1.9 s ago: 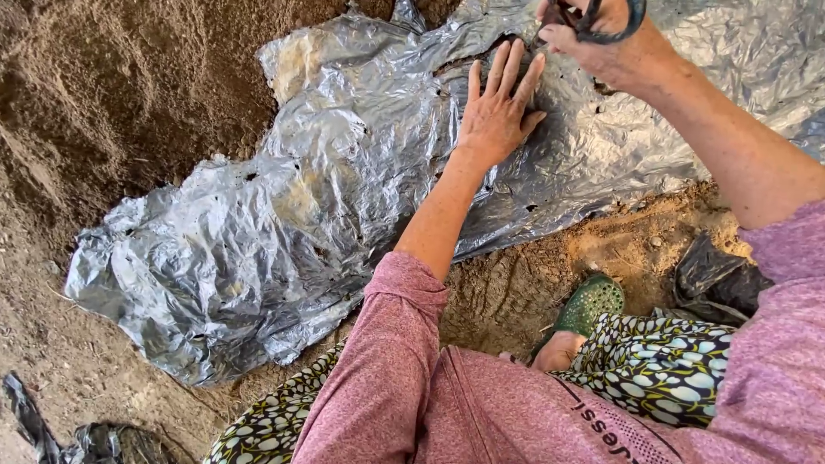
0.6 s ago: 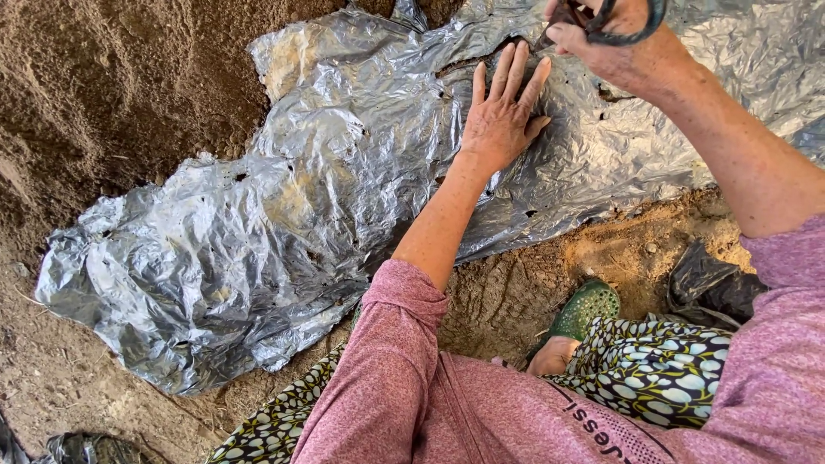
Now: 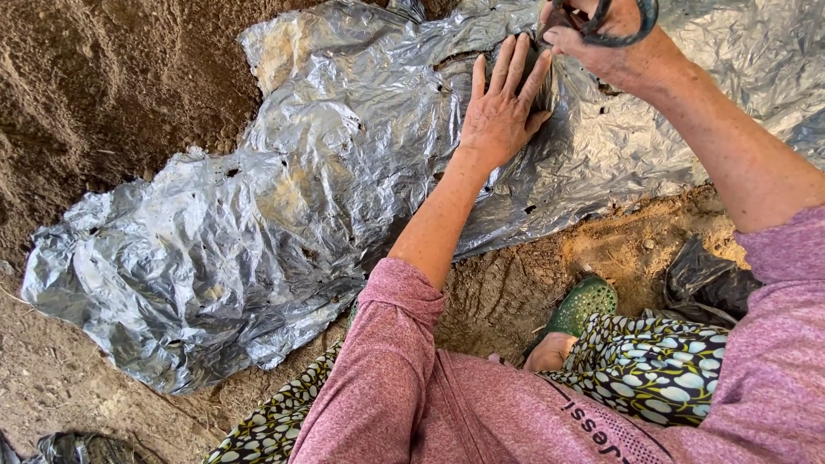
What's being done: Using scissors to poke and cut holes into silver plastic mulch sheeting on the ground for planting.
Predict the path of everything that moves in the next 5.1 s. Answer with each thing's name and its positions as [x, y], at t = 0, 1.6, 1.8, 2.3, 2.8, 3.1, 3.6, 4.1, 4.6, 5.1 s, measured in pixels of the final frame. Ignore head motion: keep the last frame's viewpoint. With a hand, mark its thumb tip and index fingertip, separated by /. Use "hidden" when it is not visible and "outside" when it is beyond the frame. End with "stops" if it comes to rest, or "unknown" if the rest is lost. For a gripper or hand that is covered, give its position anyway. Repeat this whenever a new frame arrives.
large dark-handled metal scissors: [590, 22] hidden [696, 48] [648, 28] [590, 28] [588, 28] [625, 19] [625, 18] [609, 17] [606, 19]
left hand: [549, 110]/[548, 53] [547, 108]/[545, 60] [545, 104]/[543, 57] [521, 66]/[510, 40] [511, 60]/[508, 43] [510, 50]/[508, 30] [495, 35]/[495, 28] [542, 67]/[538, 28] [545, 70]/[528, 25] [545, 68]/[529, 24]

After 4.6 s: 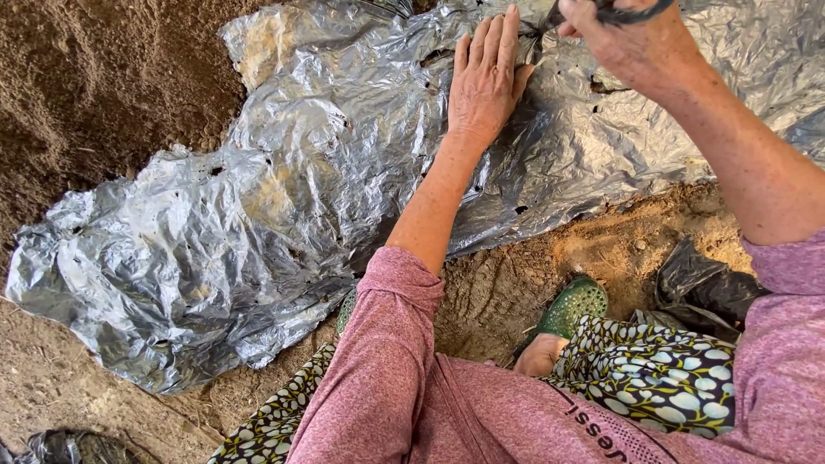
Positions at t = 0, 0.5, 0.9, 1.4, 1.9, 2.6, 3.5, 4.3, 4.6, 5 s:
large dark-handled metal scissors: [596, 9] [592, 10] [603, 6] [584, 14] [567, 8] [574, 22] [666, 41] [670, 184] [647, 185] [636, 182]
left hand: [534, 63]/[515, 17] [534, 61]/[516, 15] [530, 65]/[519, 26] [531, 62]/[513, 24] [536, 64]/[512, 23] [539, 66]/[512, 23] [537, 69]/[507, 20] [489, 154]/[479, 152] [551, 161]/[557, 116] [557, 161]/[561, 113]
right hand: [565, 2]/[562, 14] [557, 6]/[556, 17] outside [550, 18]/[547, 15] outside/[552, 27] [540, 22]/[540, 32] [648, 25]/[650, 49] [617, 179]/[611, 164] [602, 184]/[599, 164] [593, 184]/[595, 161]

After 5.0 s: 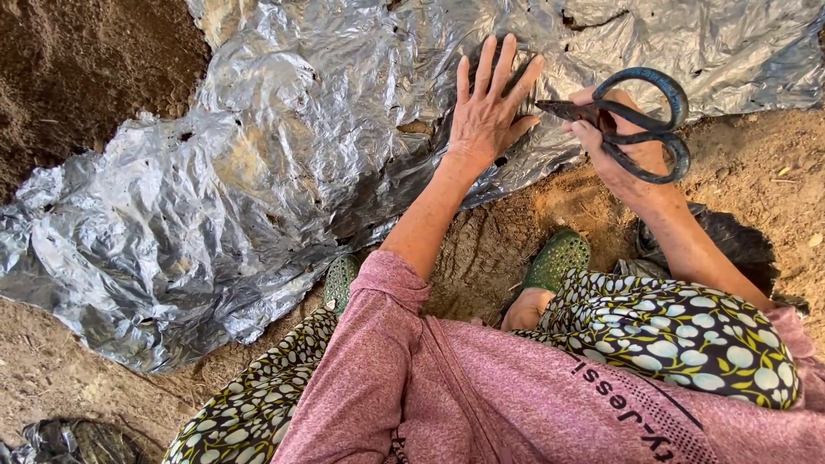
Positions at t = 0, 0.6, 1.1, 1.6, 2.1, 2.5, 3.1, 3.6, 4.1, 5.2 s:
large dark-handled metal scissors: [615, 119] [602, 124] [596, 131] [609, 115] [617, 120] [601, 126] [622, 113] [577, 137] [571, 126] [629, 121]
right hand: [573, 124]/[573, 101] [565, 128]/[564, 104] [562, 127]/[563, 110] [564, 113]/[565, 96] [580, 122]/[573, 104] [566, 128]/[564, 108] [578, 112]/[579, 101] [557, 134]/[550, 120] [540, 132]/[543, 108] [593, 126]/[584, 113]

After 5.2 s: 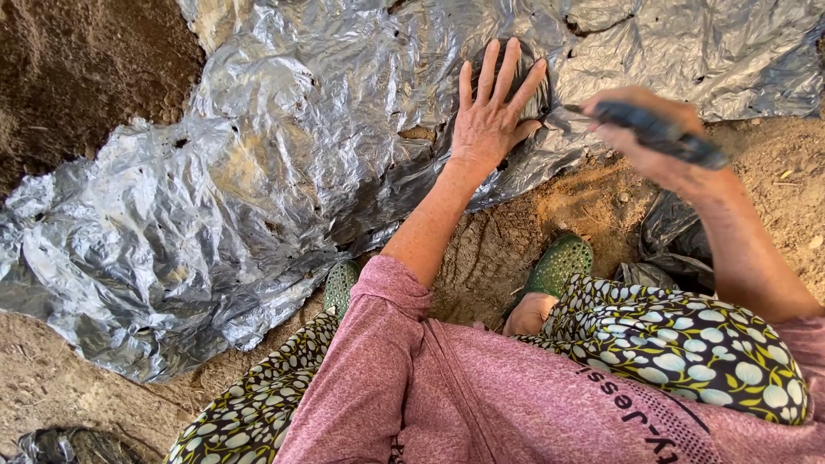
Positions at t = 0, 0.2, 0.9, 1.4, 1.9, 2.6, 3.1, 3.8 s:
large dark-handled metal scissors: [638, 124] [742, 72] [738, 69] [756, 68] [760, 68] [740, 70] [720, 79] [708, 61]
left hand: [538, 122]/[543, 62] [539, 119]/[542, 61] [615, 98]/[650, 49] [626, 101]/[649, 42] [626, 100]/[651, 30] stops
right hand: [601, 129]/[591, 116] [687, 73]/[682, 64] [697, 68]/[696, 58] [708, 66]/[706, 55] [711, 64]/[708, 52] [698, 66]/[698, 55] [677, 74]/[679, 58] [653, 55]/[673, 50]

